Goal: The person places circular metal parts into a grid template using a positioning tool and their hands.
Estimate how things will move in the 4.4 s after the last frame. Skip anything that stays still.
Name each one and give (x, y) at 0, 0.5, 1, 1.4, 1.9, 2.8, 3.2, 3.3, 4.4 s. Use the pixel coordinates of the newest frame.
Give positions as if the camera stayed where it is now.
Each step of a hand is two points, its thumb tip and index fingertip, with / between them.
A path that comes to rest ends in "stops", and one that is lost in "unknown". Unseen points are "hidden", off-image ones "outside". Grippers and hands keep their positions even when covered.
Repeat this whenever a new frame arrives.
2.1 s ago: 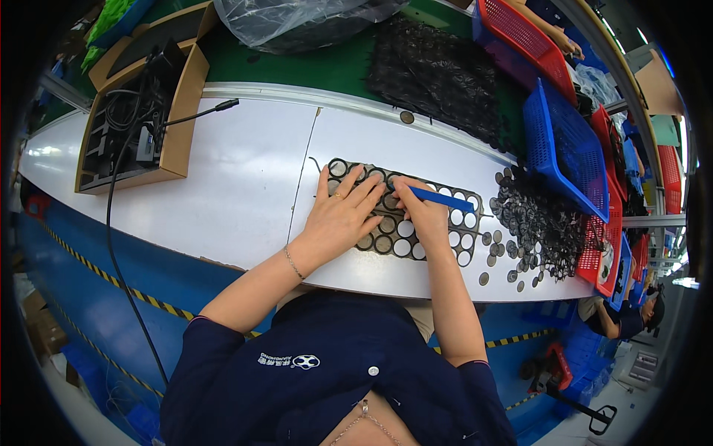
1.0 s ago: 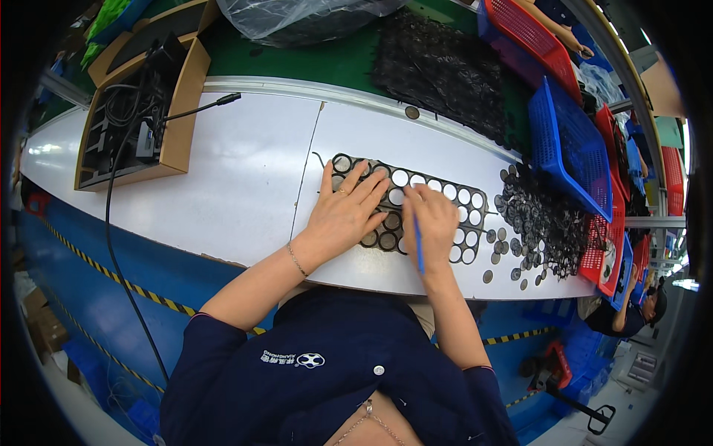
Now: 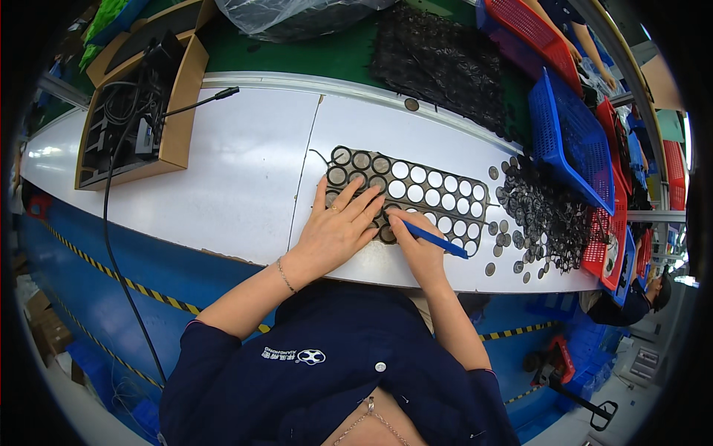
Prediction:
blue hand tool: (432, 239) (437, 233) (505, 235) (430, 256) (465, 250) (417, 248) (395, 278) (491, 235) (477, 220)
thin dark disc: hidden hidden hidden (372, 208) (372, 208) (372, 208) (372, 208) (372, 208) (473, 177)
right hand: (393, 219)/(391, 210) (393, 218)/(390, 210) (476, 206)/(477, 198) (391, 241)/(387, 230) (454, 214)/(456, 204) (374, 235)/(370, 227) (378, 235)/(379, 226) (469, 204)/(476, 193) (456, 190)/(458, 180)

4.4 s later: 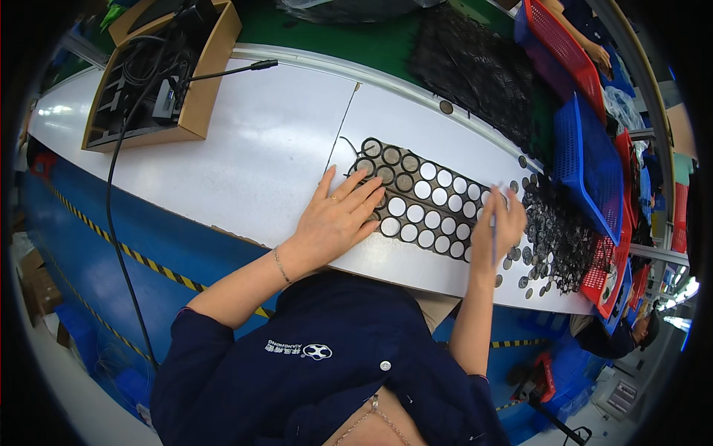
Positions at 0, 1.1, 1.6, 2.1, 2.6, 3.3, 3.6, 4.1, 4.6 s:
blue hand tool: (495, 232) (444, 209) (475, 190) (457, 181) (515, 202) (435, 176) (522, 202) (436, 194) (421, 205)
thin dark disc: (391, 156) (391, 156) (391, 156) (391, 156) (391, 156) (392, 157) (521, 163) hidden hidden
left hand: (372, 224)/(379, 192) (381, 205)/(388, 167) (379, 193)/(381, 159) stops
right hand: (478, 199)/(482, 190) (404, 188)/(406, 179) (441, 167)/(437, 162) (413, 166)/(412, 162) (488, 174)/(487, 166) (393, 163)/(391, 158) (511, 175)/(515, 167) (392, 181)/(387, 173) (386, 185)/(385, 172)

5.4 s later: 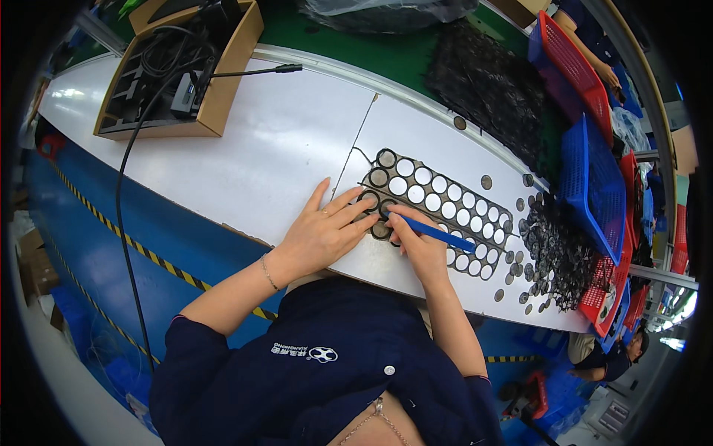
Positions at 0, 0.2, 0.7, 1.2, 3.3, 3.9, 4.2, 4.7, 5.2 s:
blue hand tool: (435, 232) (434, 233) (503, 253) (426, 252) (422, 225) (377, 256) (530, 239) (427, 199) (511, 217)
left hand: (360, 233)/(372, 218) (360, 233)/(373, 219) (351, 237)/(368, 226) (349, 242)/(363, 233) (340, 216)/(354, 209) (342, 214)/(355, 207) (346, 205)/(357, 197) (349, 200)/(365, 187) (350, 195)/(362, 184)
right hand: (392, 217)/(389, 207) (389, 219)/(387, 208) (472, 224)/(473, 215) (382, 236)/(379, 226) (388, 208)/(384, 199) (378, 213)/(378, 199) (518, 211)/(524, 202) (383, 185)/(380, 178) (498, 192)/(504, 183)

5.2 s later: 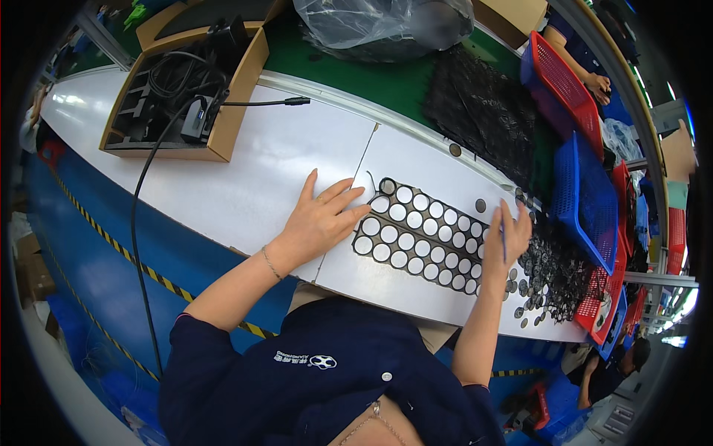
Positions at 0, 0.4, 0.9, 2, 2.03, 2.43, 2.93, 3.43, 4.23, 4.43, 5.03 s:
blue hand tool: (504, 236) (441, 208) (430, 206) (556, 289) (550, 295) (517, 303) (499, 261) (527, 268) (502, 325) (479, 328) (456, 331)
left hand: (352, 221)/(363, 210) (374, 190)/(374, 182) (359, 191)/(367, 181) (368, 187)/(375, 170) (376, 189)/(383, 171) (470, 197)/(473, 188) (532, 210)/(529, 207) (472, 201)/(470, 194) (482, 253)/(493, 248) (453, 292)/(468, 282) (444, 299)/(460, 291)
right hand: (491, 214)/(497, 205) (402, 191)/(399, 186) (389, 192)/(388, 188) (542, 258)/(541, 253) (538, 264)/(536, 259) (515, 271)/(516, 260) (500, 244)/(503, 243) (539, 256)/(542, 252) (494, 300)/(495, 292) (470, 304)/(474, 296) (462, 299)/(471, 285)

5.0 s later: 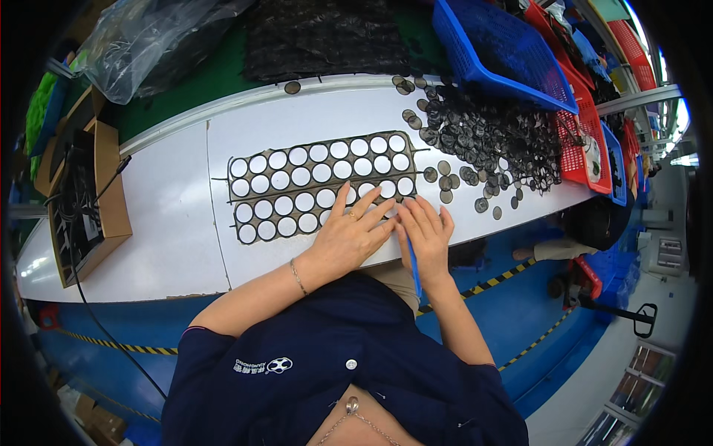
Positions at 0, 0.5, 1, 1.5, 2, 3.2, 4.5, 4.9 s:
blue hand tool: (413, 263) (439, 224) (412, 240) (441, 197) (434, 199) (444, 170) (459, 163) (429, 171)
left hand: (381, 236)/(393, 219) (388, 233)/(395, 206) (385, 233)/(391, 206) (386, 218)/(389, 186) (386, 219)/(390, 186) (392, 189)/(392, 160) (391, 187)/(391, 157) (377, 197)/(375, 163)
right hand: (402, 225)/(401, 207) (410, 203)/(408, 193) (399, 204)/(398, 188) (410, 177)/(405, 167) (404, 181)/(402, 169) (412, 153)/(408, 145) (444, 134)/(446, 121) (392, 157)/(388, 148)

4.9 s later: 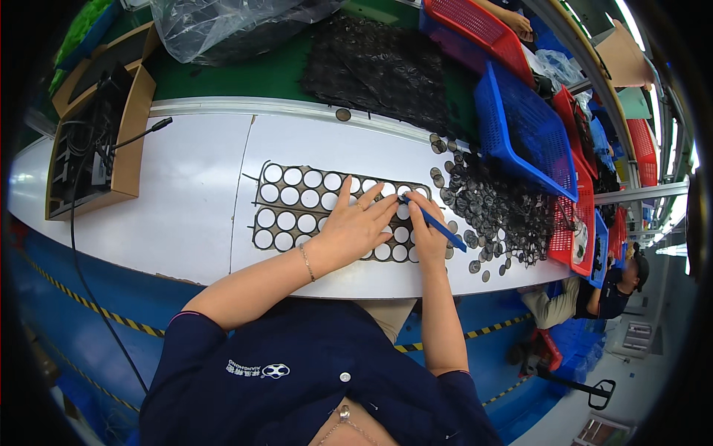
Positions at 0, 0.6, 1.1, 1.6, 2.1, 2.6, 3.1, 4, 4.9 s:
blue hand tool: (439, 226) (435, 229) (416, 237) (432, 254) (415, 260) (431, 278) (432, 282) (433, 290) (421, 294)
left hand: (387, 237)/(393, 206) (387, 237)/(391, 207) (387, 236)/(392, 206) (380, 257)/(390, 227) unknown
right hand: (411, 205)/(408, 196) (407, 208)/(404, 199) (407, 201)/(410, 187) (408, 229)/(408, 217) (397, 229)/(399, 216) (407, 250)/(408, 237) unknown

